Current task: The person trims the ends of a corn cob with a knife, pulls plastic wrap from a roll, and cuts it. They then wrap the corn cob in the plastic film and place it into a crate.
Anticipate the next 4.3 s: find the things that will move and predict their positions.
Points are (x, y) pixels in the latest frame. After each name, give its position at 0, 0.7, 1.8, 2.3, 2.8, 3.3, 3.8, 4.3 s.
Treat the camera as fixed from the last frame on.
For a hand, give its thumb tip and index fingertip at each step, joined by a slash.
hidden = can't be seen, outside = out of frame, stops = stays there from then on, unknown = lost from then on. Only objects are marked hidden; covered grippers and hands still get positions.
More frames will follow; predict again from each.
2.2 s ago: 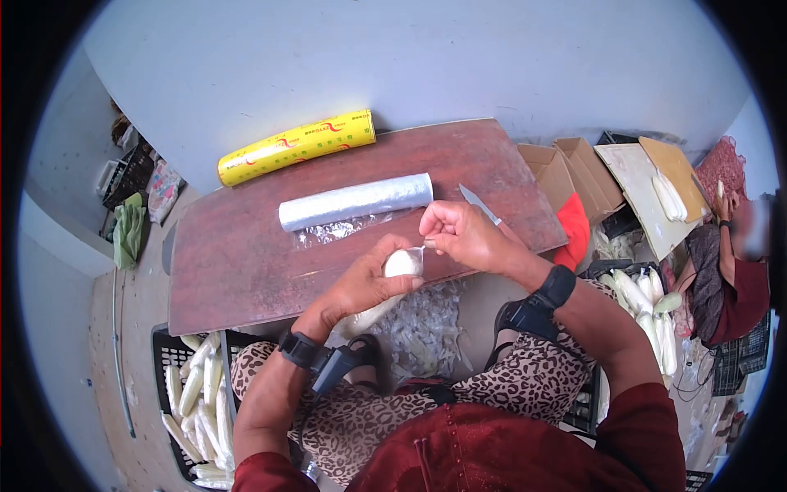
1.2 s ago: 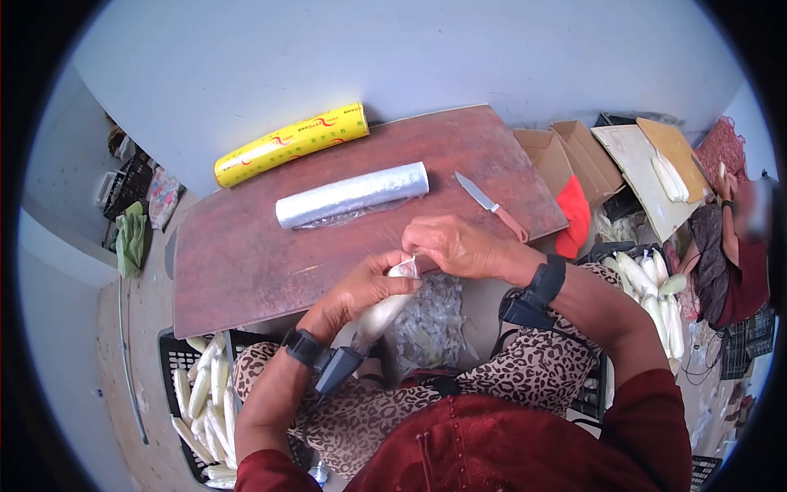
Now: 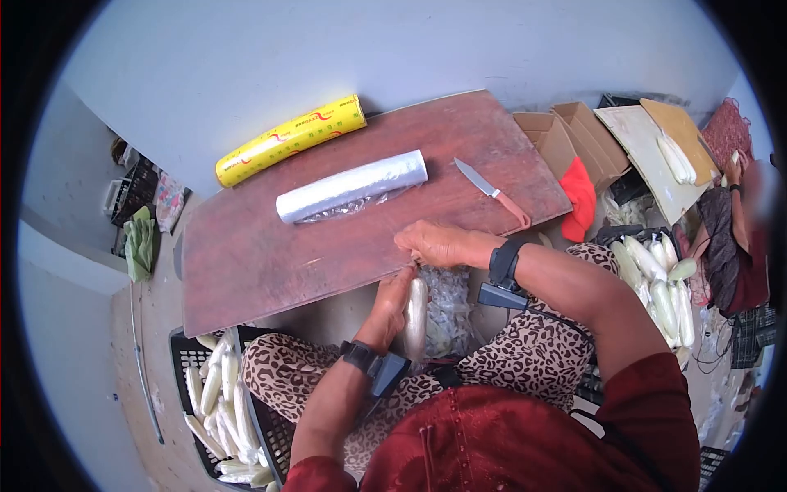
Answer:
white corn cob in plastic film: (416, 316) (417, 314) (417, 314) (417, 314) (417, 313) (416, 315) (413, 316) (414, 337)
knife with reddish handle: (493, 192) (493, 193) (432, 257) (432, 259) (431, 262) (425, 262) (451, 266) (448, 264)
left hand: (411, 264)/(419, 273) (411, 263)/(418, 276) (411, 265)/(421, 270) (411, 265)/(422, 272) (411, 266)/(421, 274) (411, 266)/(420, 274) (411, 267)/(417, 276) (422, 288)/(432, 300)
right hand: (417, 253)/(413, 250) (497, 202)/(509, 189) (447, 263)/(453, 260) (449, 266)/(454, 261) (447, 271)/(450, 264) (450, 274)/(446, 266) (473, 275)/(472, 268) (462, 269)/(461, 260)

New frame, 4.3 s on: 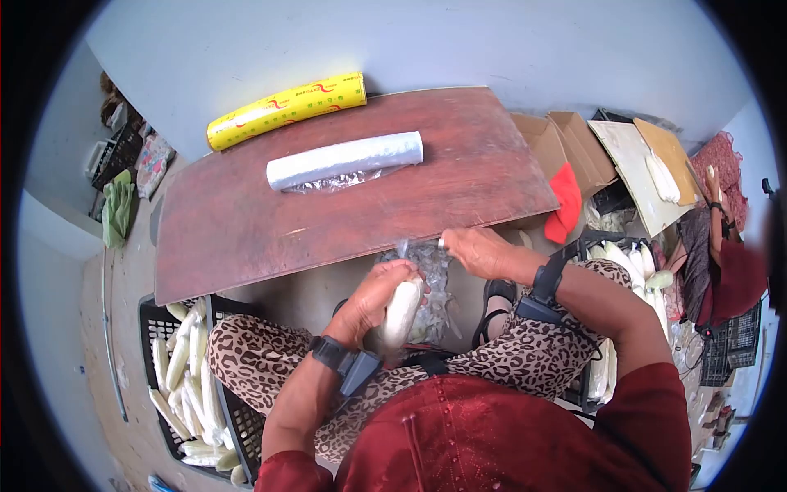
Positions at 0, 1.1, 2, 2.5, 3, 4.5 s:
white corn cob in plastic film: (400, 315) (409, 290) (408, 286) (389, 250) (392, 249) (393, 265)
knife with reddish handle: (439, 244) (448, 197) stops
left hand: (413, 264)/(421, 278) (393, 220)/(431, 246) (385, 218)/(424, 243) (348, 202)/(363, 210) (349, 208)/(368, 219) (399, 289)/(389, 261)
right hand: (452, 251)/(451, 242) (414, 251)/(417, 245) (419, 242)/(422, 242) (406, 252)/(413, 227) (420, 276)/(418, 261) (441, 230)/(437, 223)

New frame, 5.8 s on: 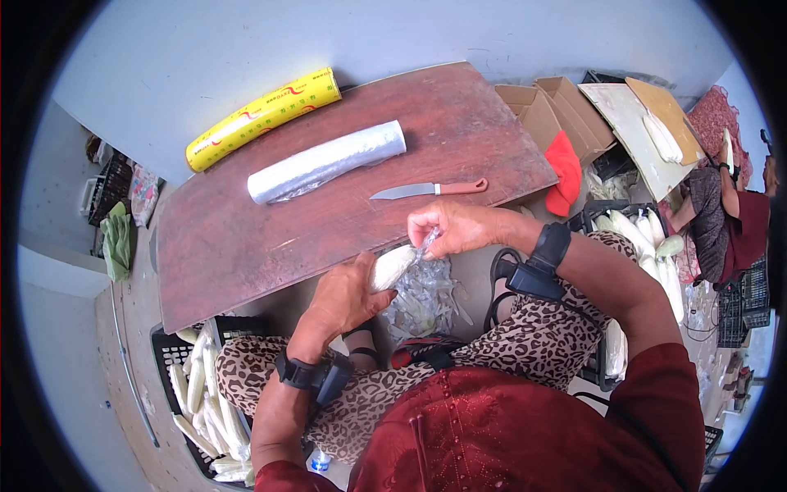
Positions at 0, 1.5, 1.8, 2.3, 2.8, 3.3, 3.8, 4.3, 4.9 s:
white corn cob in plastic film: (385, 273) (386, 269) (378, 283) (384, 283) (385, 284) (391, 283) (419, 288) (407, 283) (391, 297)
left hand: (390, 296)/(371, 270) (398, 292)/(387, 260) (401, 298)/(398, 266) (398, 274)/(401, 263) (406, 291)/(398, 262) (397, 271)/(404, 263) (395, 263)/(407, 255) (408, 273)/(407, 253) (399, 253)/(412, 256)
right hand: (431, 260)/(420, 246) (430, 220)/(418, 214) (424, 224)/(407, 208) (417, 223)/(415, 229) (413, 222)/(419, 224) (415, 217)/(423, 221) (408, 221)/(415, 227) (401, 226)/(411, 227) (408, 228)/(412, 236)

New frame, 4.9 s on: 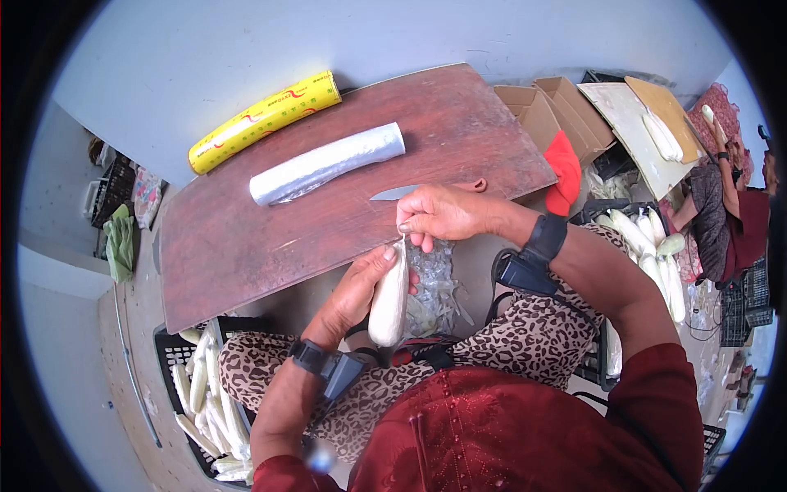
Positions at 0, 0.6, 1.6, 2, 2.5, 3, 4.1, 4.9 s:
knife with reddish handle: (413, 191) (413, 191) (413, 191) (413, 191) (413, 191) (425, 190) (399, 237) (401, 235)
left hand: (396, 252)/(410, 256) (410, 272)/(403, 268) (397, 251)/(401, 269) (408, 249)/(405, 259) (394, 237)/(404, 253) stops
right hand: (406, 228)/(410, 235) (409, 216)/(416, 224) (397, 225)/(400, 220) (393, 220)/(401, 213) (393, 221)/(402, 213) (443, 197)/(449, 185) (424, 240)/(434, 233) (421, 243)/(425, 236)

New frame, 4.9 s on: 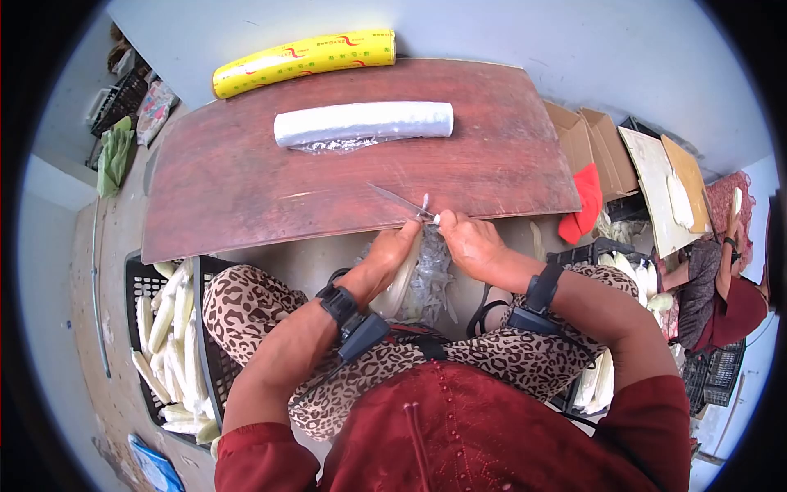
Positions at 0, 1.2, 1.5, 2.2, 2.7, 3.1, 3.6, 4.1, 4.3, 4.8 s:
white corn cob in plastic film: (397, 276) (409, 288) (417, 290) (443, 270) (444, 257) (450, 245) (456, 218) (648, 198) (699, 282) (653, 343)
knife with reddish handle: (432, 218) (469, 174) stops
left hand: (414, 219)/(417, 237) (444, 265)/(441, 269) (449, 267)/(448, 271) (448, 270)/(467, 249) (462, 261)/(457, 235) (469, 243)/(459, 219) (468, 208)/(447, 175) (478, 215)/(467, 179) (488, 233)/(485, 207) (496, 263)/(502, 238)
right hand: (444, 232)/(451, 225) (450, 237)/(435, 214) (444, 245)/(432, 242) (448, 210)/(452, 214) (458, 195)/(463, 197) (458, 179)/(457, 183) (448, 185)/(449, 156) (665, 167)/(664, 137) (710, 260)/(715, 236) (651, 350)/(658, 336)

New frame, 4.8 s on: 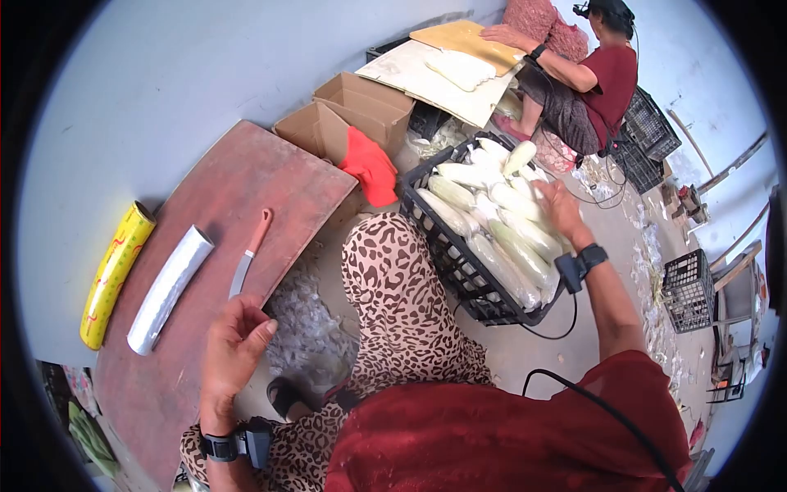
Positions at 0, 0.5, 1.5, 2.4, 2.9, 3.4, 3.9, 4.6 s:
white corn cob in husk: hidden hidden (460, 72) (325, 92) (178, 272) (183, 323) (212, 319) (152, 247)
left hand: (273, 327)/(264, 304) (286, 320)/(275, 305) (265, 297)/(257, 294) (269, 299)/(257, 292) (170, 284)/(195, 264) (208, 326)/(205, 303) (178, 333)/(190, 331) (155, 334)/(157, 332)
right hand: (544, 203)/(538, 187) (536, 195)/(538, 183) (464, 87)/(481, 74) (353, 96)/(341, 103) (200, 276)/(209, 273) (198, 297)/(156, 310) (225, 287)/(200, 285) (169, 282)/(166, 260)

